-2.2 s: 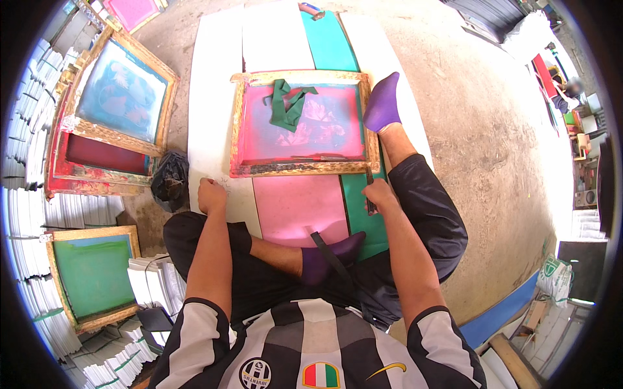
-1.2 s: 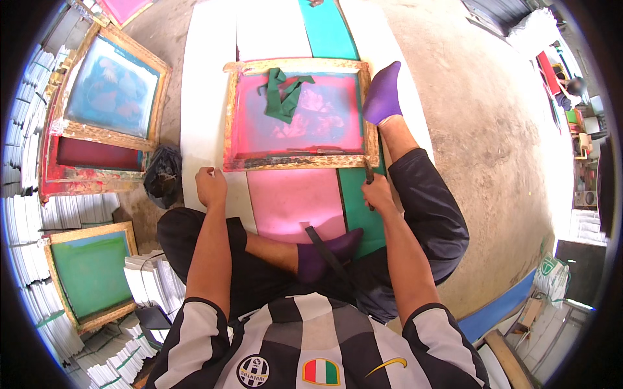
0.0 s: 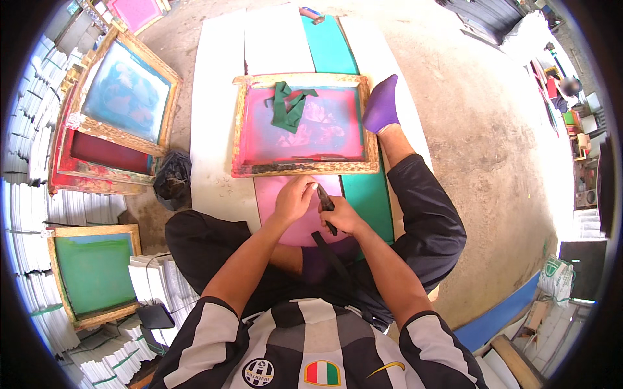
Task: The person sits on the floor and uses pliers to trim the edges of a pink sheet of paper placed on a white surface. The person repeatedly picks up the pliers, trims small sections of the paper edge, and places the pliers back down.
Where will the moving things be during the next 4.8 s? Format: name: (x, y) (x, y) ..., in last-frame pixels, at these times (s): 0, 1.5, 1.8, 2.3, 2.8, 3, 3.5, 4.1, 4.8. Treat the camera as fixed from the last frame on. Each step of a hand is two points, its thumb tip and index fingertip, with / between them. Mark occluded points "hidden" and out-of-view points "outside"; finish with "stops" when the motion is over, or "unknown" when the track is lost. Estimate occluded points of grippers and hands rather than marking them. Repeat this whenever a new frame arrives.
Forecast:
black pliers: (327, 206) (367, 191) (367, 190) (372, 189) (370, 190) (369, 190) (359, 192) (323, 208) (369, 189)
left hand: (315, 185)/(312, 182) (235, 174)/(231, 172) (237, 176)/(234, 173) (241, 174)/(236, 172) (240, 177)/(234, 174) (238, 177)/(233, 174) (260, 178)/(255, 171) (312, 184)/(308, 186) (238, 184)/(232, 185)
right hand: (322, 215)/(322, 213) (367, 194)/(366, 196) (367, 192)/(367, 194) (371, 192)/(370, 195) (370, 191)/(371, 188) (369, 192)/(369, 189) (350, 198)/(351, 196) (315, 216)/(314, 212) (365, 191)/(366, 190)

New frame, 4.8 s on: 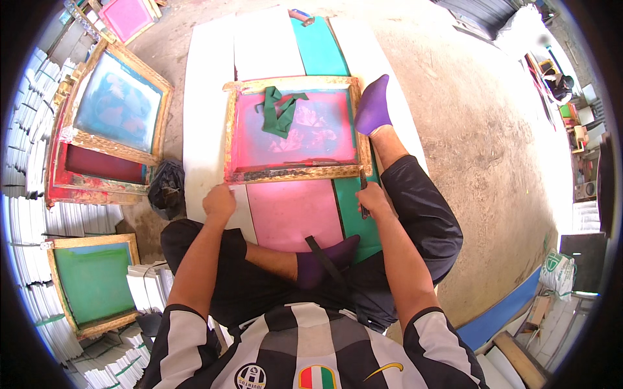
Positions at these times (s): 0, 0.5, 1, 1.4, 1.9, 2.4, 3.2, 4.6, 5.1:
black pliers: (364, 192) (366, 189) (366, 190) (363, 189) (341, 195) (293, 213) (346, 196) (370, 189) (365, 190)
left hand: (232, 191)/(226, 192) (225, 191)/(219, 192) (227, 189)/(223, 188) (226, 191)/(223, 190) (250, 182)/(247, 175) (278, 198)/(276, 193) (215, 190)/(210, 192) (220, 191)/(216, 194) (217, 194)/(209, 198)
right hand: (360, 194)/(360, 193) (362, 191)/(363, 192) (364, 188)/(364, 190) (357, 194)/(357, 193) (334, 203)/(334, 200) (289, 224)/(288, 221) (340, 196)/(340, 194) (364, 189)/(366, 194) (359, 190)/(361, 195)

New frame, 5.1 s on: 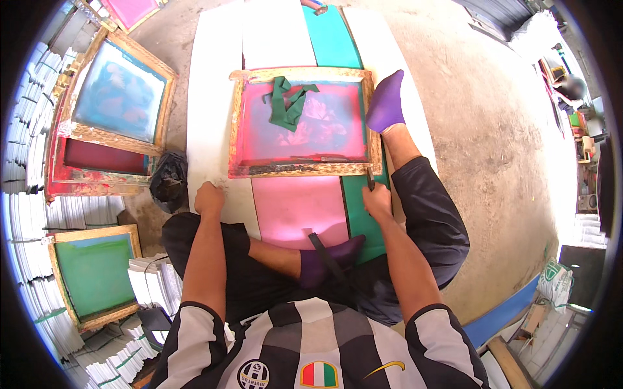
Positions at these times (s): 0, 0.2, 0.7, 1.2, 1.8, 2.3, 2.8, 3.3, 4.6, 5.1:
black pliers: (372, 187) (349, 195) (302, 210) (298, 219) (360, 196) (363, 191) (366, 190) (364, 192) (355, 196) (366, 191)
left hand: (220, 187)/(212, 190) (226, 182)/(220, 184) (287, 190)/(292, 188) (282, 195)/(284, 200) (223, 184)/(222, 184) (219, 184)/(218, 184) (225, 181)/(220, 179) (226, 178)/(222, 176) (243, 181)/(239, 182) (216, 184)/(210, 186)
right hand: (366, 187)/(368, 192) (346, 197)/(349, 202) (298, 216)/(301, 221) (291, 224)/(293, 226) (355, 197)/(357, 200) (360, 194)/(361, 198) (366, 194)/(365, 197) (359, 194)/(359, 195) (346, 197)/(350, 197) (364, 193)/(364, 196)

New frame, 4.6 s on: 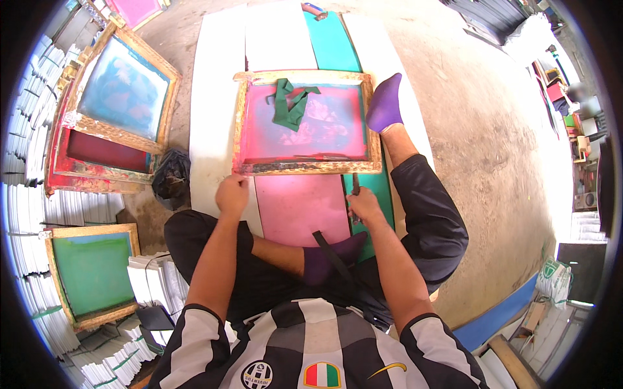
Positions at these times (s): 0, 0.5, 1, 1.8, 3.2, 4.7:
black pliers: (356, 195) (367, 191) (369, 189) (370, 190) (360, 191) (254, 220)
left hand: (246, 180)/(242, 181) (219, 183)/(212, 185) (223, 175)/(217, 181) (231, 175)/(227, 179) (238, 169)/(235, 169) (239, 198)/(245, 193)
right hand: (348, 196)/(351, 196) (365, 192)/(365, 195) (369, 191)/(369, 191) (368, 190)/(370, 189) (351, 191)/(356, 199) (256, 225)/(245, 234)

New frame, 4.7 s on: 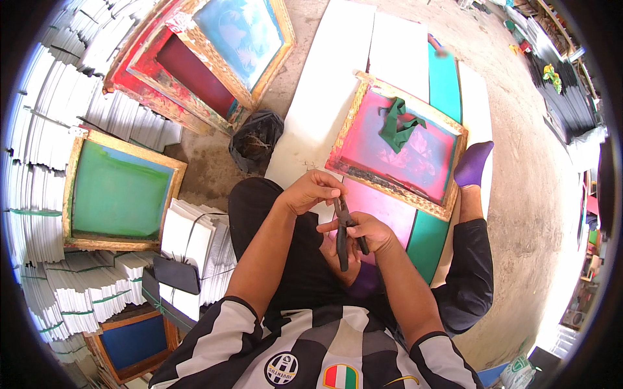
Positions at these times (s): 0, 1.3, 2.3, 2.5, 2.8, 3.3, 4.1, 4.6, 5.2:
black pliers: (345, 222) (366, 217) (429, 233) (431, 232) (435, 233) (431, 234) (424, 229) (375, 219) (378, 224)
left hand: (337, 194)/(343, 191) (324, 168)/(315, 169) (349, 192)/(350, 176) (350, 191)/(350, 177) (352, 190)/(351, 177) (350, 190)/(349, 178) (354, 189)/(355, 178) (369, 197)/(369, 197) (316, 171)/(310, 171)
right hand: (351, 228)/(324, 229) (362, 216)/(352, 221) (428, 233)/(429, 234) (432, 231)/(430, 233) (436, 234)/(434, 237) (432, 232)/(431, 233) (420, 229)/(421, 231) (369, 226)/(368, 226) (373, 225)/(369, 220)

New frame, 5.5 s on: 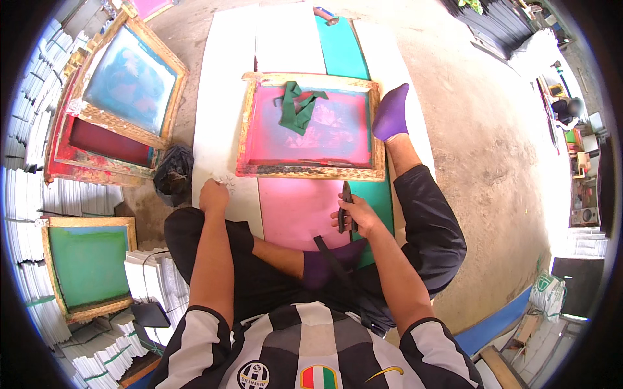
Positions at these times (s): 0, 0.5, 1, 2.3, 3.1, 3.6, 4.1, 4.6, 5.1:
black pliers: (347, 202) (369, 197) (374, 197) (314, 208) (349, 202) (369, 196) (369, 194) (368, 195) (364, 194)
left hand: (222, 184)/(217, 185) (234, 179)/(228, 176) (241, 179)/(237, 172) (291, 191)/(292, 186) (229, 179)/(228, 179) (226, 181)/(220, 179) (240, 179)/(234, 177) stops
right hand: (341, 203)/(339, 200) (370, 200)/(369, 199) (372, 197)/(370, 201) (310, 218)/(309, 212) (342, 205)/(344, 203) (365, 196)/(367, 198) (368, 196)/(367, 195) (366, 196)/(369, 194) (358, 196)/(358, 195)

